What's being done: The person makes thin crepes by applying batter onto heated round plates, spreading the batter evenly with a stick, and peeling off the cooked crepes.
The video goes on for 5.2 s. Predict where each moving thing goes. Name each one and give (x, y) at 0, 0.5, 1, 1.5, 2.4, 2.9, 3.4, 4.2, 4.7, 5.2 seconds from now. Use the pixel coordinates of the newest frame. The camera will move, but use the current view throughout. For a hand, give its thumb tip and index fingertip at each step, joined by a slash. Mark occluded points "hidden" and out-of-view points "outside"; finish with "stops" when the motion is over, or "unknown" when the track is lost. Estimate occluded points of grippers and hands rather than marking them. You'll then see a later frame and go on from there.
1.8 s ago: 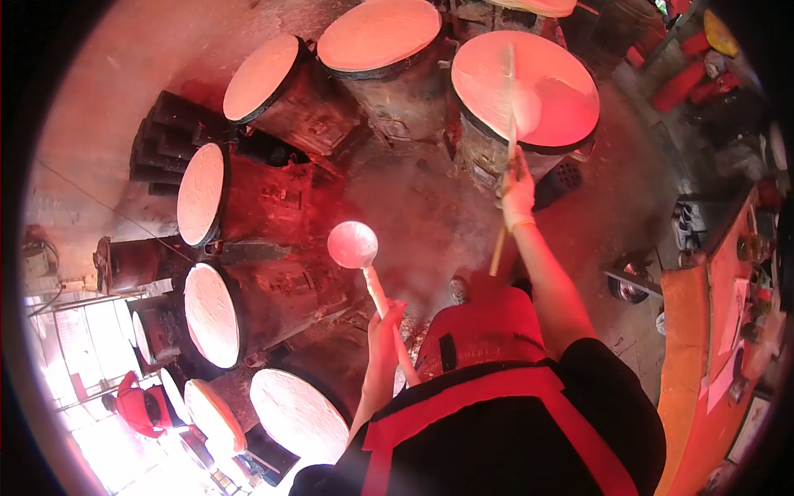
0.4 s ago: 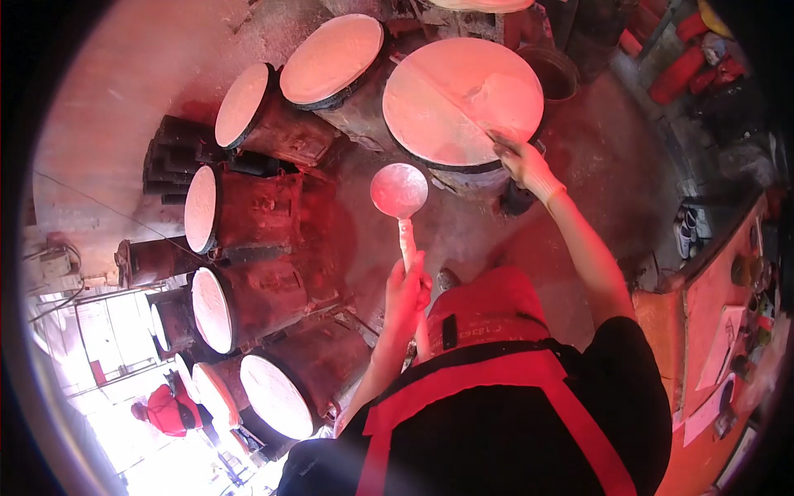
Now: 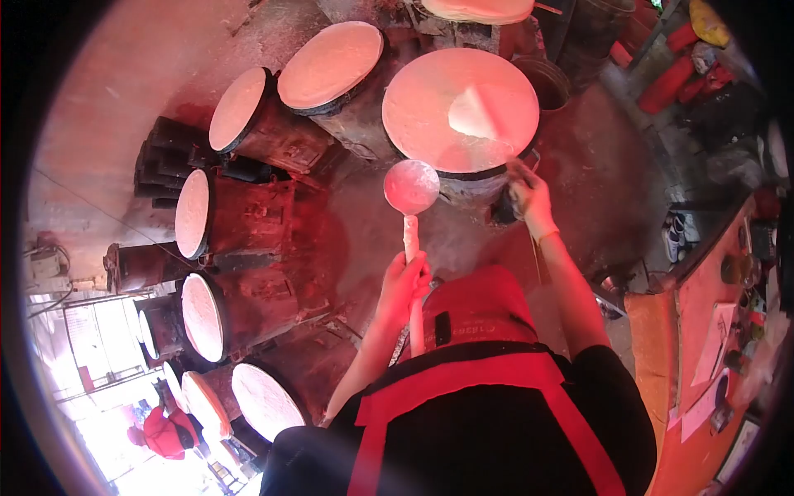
metal ladle with pale handle: (411, 221) (412, 211) (444, 157) (346, 210) (210, 163) (216, 92) (248, 30) (321, 23) (268, 25) (221, 111)
long flat wooden stick: (511, 161) (514, 162) (472, 180) (450, 197) (273, 108) outside (511, 10) (352, 52) (323, 66) (305, 63)
thin round crepe: (330, 64) (330, 64) (330, 64) (330, 64) (322, 66) outside outside outside stops
left hand: (421, 253)/(421, 259) (416, 238)/(423, 238) (449, 172)/(449, 172) (348, 222)/(341, 227) (210, 176)/(213, 173) (213, 104)/(217, 100) (235, 44)/(241, 37) (307, 40)/(309, 37) (257, 44)/(257, 44) (226, 122)/(225, 129)
right hand: (515, 173)/(515, 156) (518, 168)/(513, 158) (485, 200)/(481, 189) (473, 228)/(477, 211) (296, 100)/(291, 90) outside (506, 2)/(504, 4) (342, 74)/(352, 61) (315, 73)/(324, 68) (303, 61)/(308, 57)

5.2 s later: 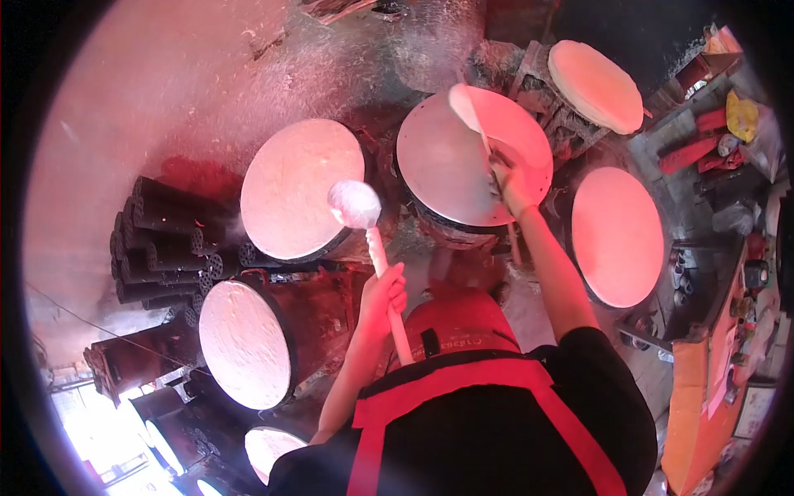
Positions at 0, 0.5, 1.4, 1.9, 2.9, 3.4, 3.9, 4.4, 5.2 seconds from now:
metal ladle with pale handle: (372, 236) (379, 274) (457, 309) (477, 319) (358, 406) (372, 395) (430, 368) (496, 330) (479, 312)
long flat wooden stick: (493, 161) (495, 165) (526, 144) (539, 180) (389, 208) (486, 256) (531, 239) (543, 196) (534, 215)
left hand: (399, 265)/(397, 278) (409, 291)/(412, 295) (492, 318)/(489, 307) (512, 330)/(507, 322) (387, 422)/(389, 413) (400, 417)/(402, 407) (459, 391)/(460, 381) (523, 350)/(521, 347) (491, 333)/(489, 335)
right hand: (495, 159)/(493, 151) (504, 175)/(498, 165) (532, 152)/(523, 150) (557, 187)/(546, 186) (389, 216)/(394, 201) (481, 258)/(481, 246) (533, 253)/(530, 243) (544, 209)/(538, 192) (539, 222)/(535, 212)

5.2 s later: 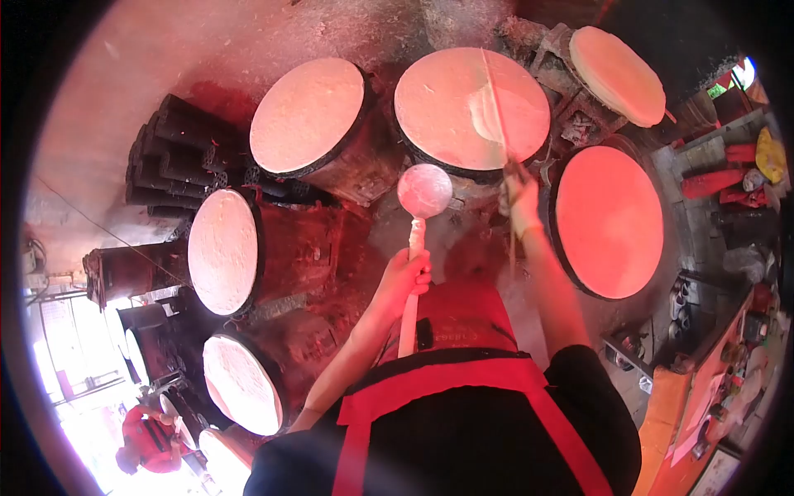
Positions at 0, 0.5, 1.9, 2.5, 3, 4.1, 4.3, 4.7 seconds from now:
metal ladle with pale handle: (418, 227) (432, 154) (303, 425) (332, 489) outside (215, 452) (194, 408) (192, 381)
long flat wooden stick: (509, 159) (531, 192) (262, 343) (255, 426) (160, 452) (199, 412) (197, 348) (224, 335)
thin round crepe: (242, 384) (242, 384) (242, 384) (242, 391) (202, 461) (240, 457) stops
left hand: (428, 253)/(426, 255) (443, 171)/(439, 173) (311, 418)/(314, 421) (333, 484)/(331, 479) outside (224, 456)/(225, 458) (205, 415)/(206, 417) (205, 381)/(203, 382)
right hand: (512, 166)/(511, 158) (524, 209)/(526, 197) (284, 332)/(278, 325) (240, 415)/(238, 416) (167, 474)/(168, 472) (195, 395)/(191, 409) (200, 340)/(196, 344) (231, 335)/(225, 334)

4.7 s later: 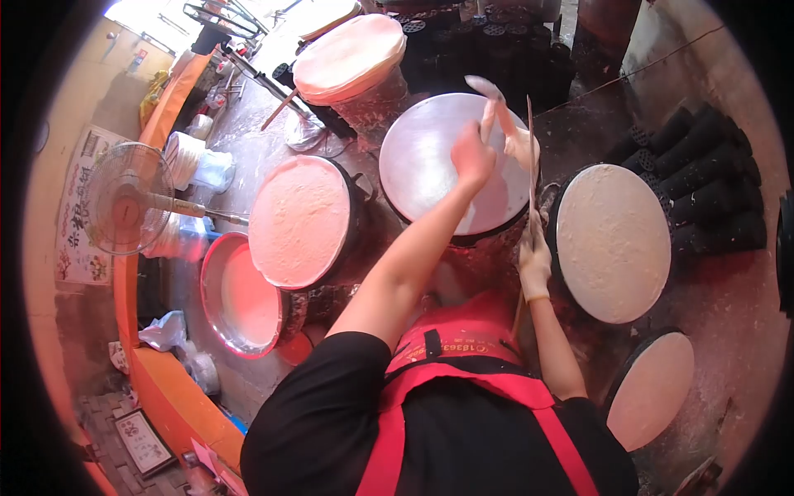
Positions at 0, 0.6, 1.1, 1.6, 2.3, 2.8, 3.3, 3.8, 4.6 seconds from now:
metal ladle with pale handle: (489, 114) (352, 173) (315, 276) (329, 312) (370, 331) (370, 330) (331, 295) (278, 342) (328, 328)
long flat wooden stick: (532, 213) (472, 172) (475, 200) (516, 176) (490, 173) (505, 208) (489, 279) (358, 223) (477, 278)
left hand: (482, 141)/(482, 135) (366, 196)/(369, 203) (335, 294)/(328, 302) (353, 314)/(354, 316) (397, 328)/(399, 320) (397, 332)/(398, 324) (349, 313)/(355, 309) (292, 359)/(298, 351) (344, 350)/(354, 348)
right hand: (527, 230)/(532, 213) (468, 175)/(468, 171) (479, 203)/(478, 189) (512, 185)/(510, 171) (503, 173)/(491, 165) (522, 210)/(508, 202) (508, 301)/(502, 286) (358, 225)/(356, 222) (482, 289)/(476, 278)

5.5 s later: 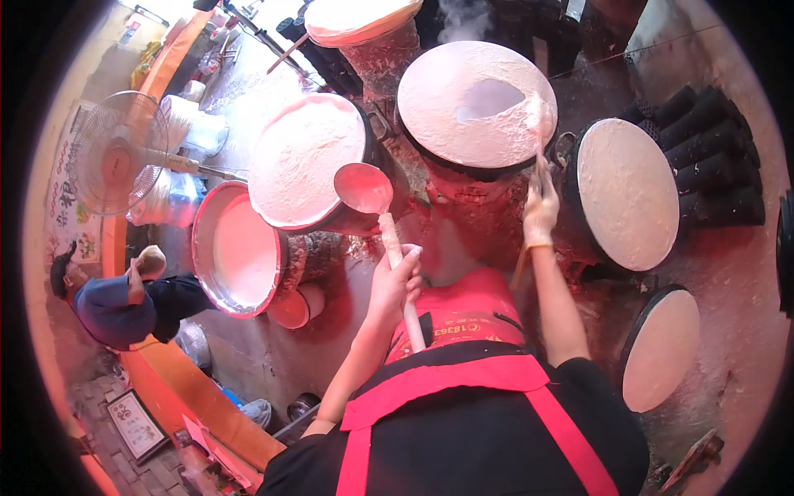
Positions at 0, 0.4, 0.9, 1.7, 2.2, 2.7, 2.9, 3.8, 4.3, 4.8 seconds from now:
metal ladle with pale handle: (387, 226) (386, 232) (383, 238) (431, 145) (400, 168) (320, 316) (290, 337) (212, 284) (204, 264) (215, 311)
long flat wooden stick: (540, 174) (526, 160) (518, 156) (516, 198) (504, 191) (405, 207) (311, 231) hidden outside (271, 178)
thin round crepe: (308, 160) (308, 160) (308, 160) (308, 160) (308, 160) (308, 160) (308, 160) outside outside outside
left hand: (418, 253)/(416, 250) (401, 253)/(399, 254) (400, 261)/(399, 261) (441, 160)/(440, 164) (405, 176)/(408, 180) (324, 321)/(330, 317) (295, 340)/(298, 341) (217, 286)/(219, 292) (201, 271)/(209, 263) (216, 302)/(217, 298)
right hand: (532, 175)/(539, 160) (518, 153)/(522, 142) (517, 168)/(518, 154) (515, 223)/(518, 208) (511, 208)/(513, 192) (435, 239)/(428, 211) (340, 235)/(330, 221) unknown

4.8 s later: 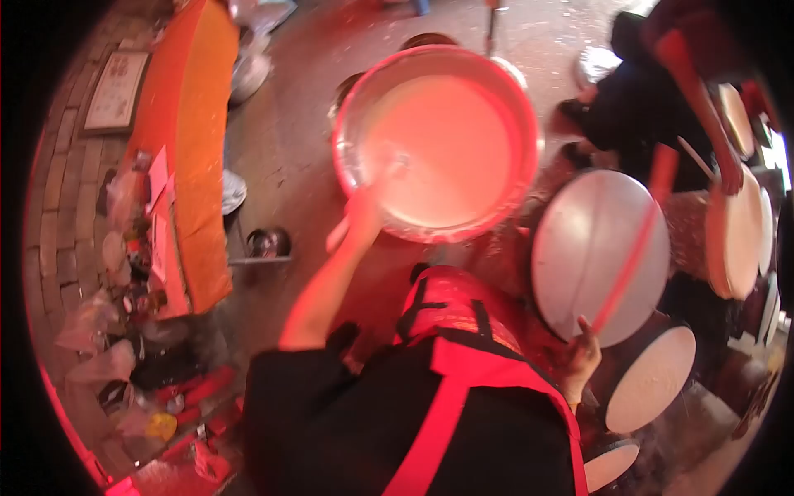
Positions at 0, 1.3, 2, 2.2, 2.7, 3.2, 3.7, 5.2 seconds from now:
metal ladle with pale handle: (372, 192) (293, 48) (649, 290) (653, 293) (662, 274) (627, 264) (480, 218) (446, 287)
long flat wooden stick: (614, 298) (457, 147) (641, 345) (607, 361) (592, 350) (576, 336) (575, 329) (617, 302)
left hand: (389, 192)/(389, 181) (294, 51)/(297, 73) (615, 290)/(626, 273) (626, 308)/(627, 294) (644, 288)/(635, 290) (606, 283)/(604, 282) (473, 252)/(466, 251) (458, 318)/(459, 310)
right hand: (592, 334)/(587, 318) (464, 223)/(470, 194) (617, 366)/(637, 353) (597, 369)/(610, 358) (568, 361)/(584, 356) (570, 333)/(584, 331) (581, 325)/(592, 319) (622, 322)/(620, 308)

